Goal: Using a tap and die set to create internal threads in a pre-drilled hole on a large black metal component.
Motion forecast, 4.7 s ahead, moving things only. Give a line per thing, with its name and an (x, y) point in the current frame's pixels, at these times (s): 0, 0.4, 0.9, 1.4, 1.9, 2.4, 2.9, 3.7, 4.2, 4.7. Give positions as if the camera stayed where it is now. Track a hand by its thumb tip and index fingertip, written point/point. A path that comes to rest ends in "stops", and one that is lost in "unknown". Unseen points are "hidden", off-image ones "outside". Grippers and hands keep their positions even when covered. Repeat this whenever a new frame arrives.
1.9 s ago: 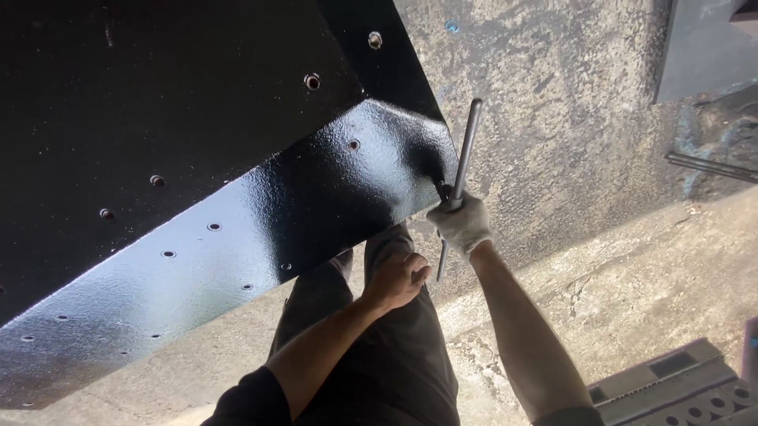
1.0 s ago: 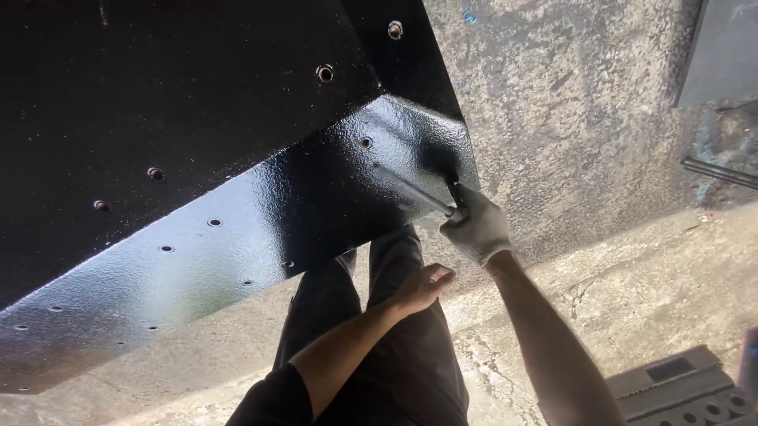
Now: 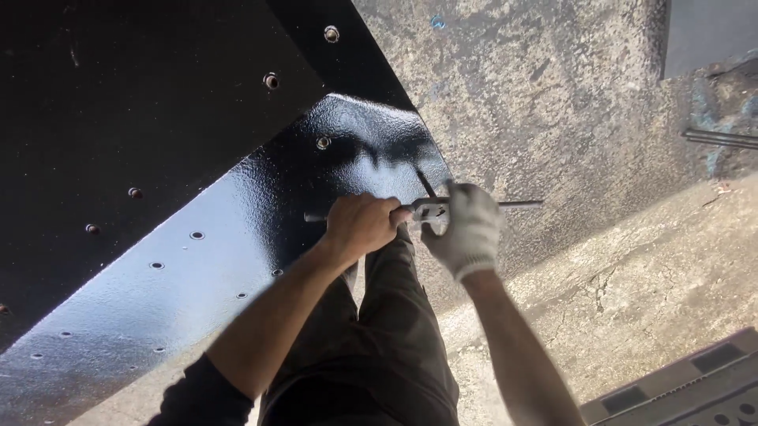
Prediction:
metal tap wrench with tap: (432, 211) (439, 188) (453, 205) (442, 208) (449, 208) (444, 208) (450, 203) (459, 184) (455, 220) (436, 198)
left hand: (411, 209)/(396, 212) (419, 219)/(420, 195) (379, 215)/(371, 205) (298, 155)/(288, 123) (276, 165)/(265, 129) (279, 161)/(266, 127) (273, 167)/(260, 135) (279, 167)/(264, 135) (279, 171)/(267, 138) (275, 161)/(261, 128)
right hand: (426, 213)/(464, 187) (425, 195)/(427, 182) (508, 196)/(556, 199) (365, 226)/(345, 228) (463, 114)/(465, 134) (371, 190)/(358, 214) (463, 129)/(484, 143) (364, 100)/(361, 101) (527, 181)/(523, 203) (347, 177)/(345, 215)

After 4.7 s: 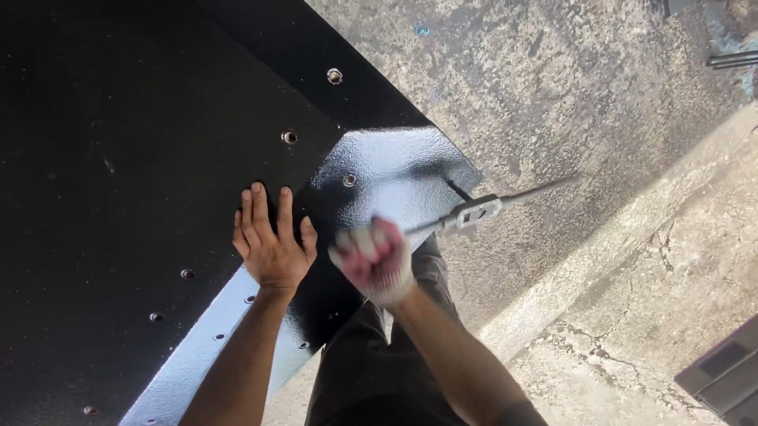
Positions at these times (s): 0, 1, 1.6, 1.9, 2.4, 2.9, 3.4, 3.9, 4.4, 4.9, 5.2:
metal tap wrench with tap: (476, 212) (494, 208) (488, 212) (474, 218) (479, 188) (490, 211) (488, 209) (487, 193) (512, 178) (441, 363) outside
left hand: (305, 215)/(285, 187) (303, 218)/(285, 188) (302, 219)/(284, 191) (300, 216)/(282, 188) (299, 211)/(281, 182) (443, 211)/(479, 196) (439, 235)/(433, 236) (497, 276)/(482, 260) (482, 167)/(501, 139) (394, 318)/(404, 309) (364, 391)/(369, 378)
right hand: (379, 214)/(387, 252) (558, 168)/(562, 173) (527, 222)/(527, 219) (433, 204)/(418, 185) (481, 196)/(467, 178) (485, 225)/(455, 230) (460, 271)/(453, 268) (459, 213)/(455, 185) (494, 191)/(497, 189) (434, 371)/(404, 349) outside/(356, 425)

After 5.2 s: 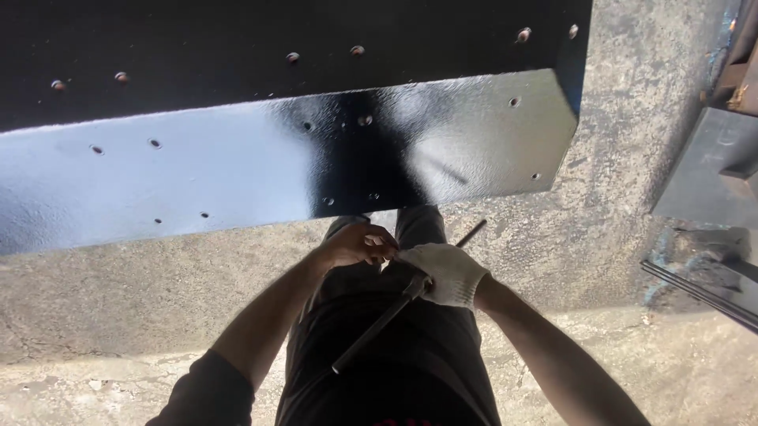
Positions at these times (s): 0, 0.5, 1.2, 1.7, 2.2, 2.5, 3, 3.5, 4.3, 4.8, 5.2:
metal tap wrench with tap: (417, 285) (377, 290) (363, 222) (358, 228) (372, 206) (369, 217) (365, 223) (376, 207) (360, 221) (374, 219) (377, 225)
left hand: (392, 247)/(394, 245) (337, 259)/(337, 255) (318, 267)/(322, 262) (302, 254)/(305, 254) (334, 248)/(336, 249) (348, 231)/(351, 234) (349, 228)/(337, 232) (345, 245)/(341, 229) (335, 222)/(333, 217) (331, 243)/(331, 235) (332, 207)/(326, 200)
right hand: (413, 291)/(396, 254) (373, 298)/(351, 260) (356, 231)/(366, 203) (353, 224)/(363, 202) (355, 216)/(363, 201) (363, 201)/(376, 195) (349, 221)/(367, 197) (355, 218)/(361, 217) (356, 218)/(374, 211) (374, 204)/(373, 212) (403, 248)/(418, 249)

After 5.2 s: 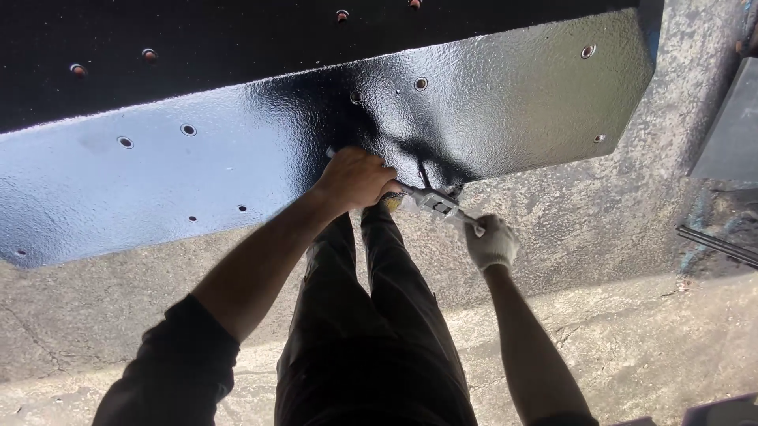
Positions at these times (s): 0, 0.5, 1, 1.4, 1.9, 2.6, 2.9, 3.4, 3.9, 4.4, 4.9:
metal tap wrench with tap: (437, 204) (421, 200) (440, 206) (426, 187) (437, 200) (434, 205) (413, 187) (436, 200) (423, 209) (441, 211) (438, 205)
left hand: (393, 187)/(384, 179) (313, 177)/(309, 174) (288, 225)/(286, 225) (306, 187)/(305, 183) (446, 250)/(447, 238) (490, 263)/(497, 260) (422, 279)/(418, 276) (454, 243)/(461, 246) (416, 126)/(424, 106) (531, 235)/(524, 231) (411, 126)/(421, 107)
right hand: (461, 227)/(477, 227) (391, 139)/(361, 146) (475, 206)/(478, 226) (407, 122)/(374, 106) (413, 117)/(432, 127) (350, 223)/(346, 217) (325, 186)/(321, 172) (439, 177)/(451, 187) (433, 248)/(433, 252) (383, 247)/(381, 251) (456, 240)/(447, 249)

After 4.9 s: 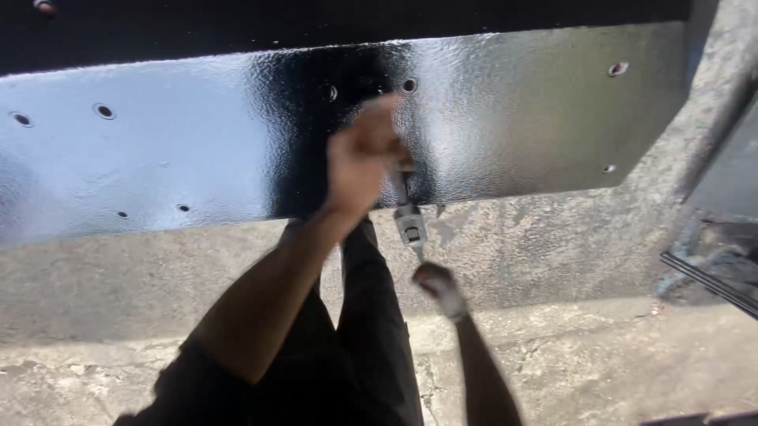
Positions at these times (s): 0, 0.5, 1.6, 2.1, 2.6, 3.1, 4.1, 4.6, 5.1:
metal tap wrench with tap: (411, 227) (379, 208) (413, 224) (422, 234) (417, 227) (426, 215) (340, 246) (333, 235) (347, 211)
left hand: (381, 134)/(397, 111) (387, 290)/(380, 286) (262, 247)/(272, 239) (456, 224)/(488, 220) (392, 197)/(357, 208) (383, 232)/(381, 252) (317, 360)/(312, 354) (271, 329)/(263, 326) (266, 284)/(263, 281)
right hand: (431, 262)/(420, 270) (322, 122)/(329, 134) (411, 216)/(408, 226) (401, 236)/(421, 214) (383, 280)/(394, 263) (406, 211)/(407, 208) (334, 245)/(350, 221) (319, 226)/(337, 213) (322, 227)/(330, 214)

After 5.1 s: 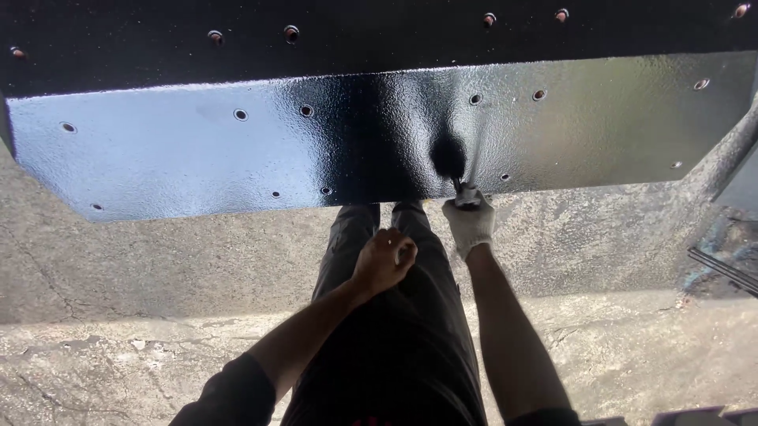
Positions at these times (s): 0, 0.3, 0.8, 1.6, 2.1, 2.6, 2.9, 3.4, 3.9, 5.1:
metal tap wrench with tap: (467, 198) (461, 210) (463, 195) (469, 214) (460, 210) (449, 210) (461, 209) (457, 208) (467, 215) (477, 202)
left hand: (414, 252)/(410, 250) (430, 233)/(427, 228) (456, 236)/(459, 235) (435, 224)/(425, 224) (445, 218)/(444, 204) (426, 221)/(422, 216) (435, 206)/(426, 199) (428, 227)/(423, 207) (428, 189)/(425, 178) (346, 90)/(336, 49)
right hand: (445, 210)/(451, 200) (441, 211)/(442, 210) (453, 202)/(459, 204) (462, 229)/(493, 205) (437, 204)/(455, 200) (461, 196)/(452, 209) (452, 215)/(492, 200) (457, 190)/(459, 194) (480, 237)/(505, 233) (427, 173)/(413, 185)

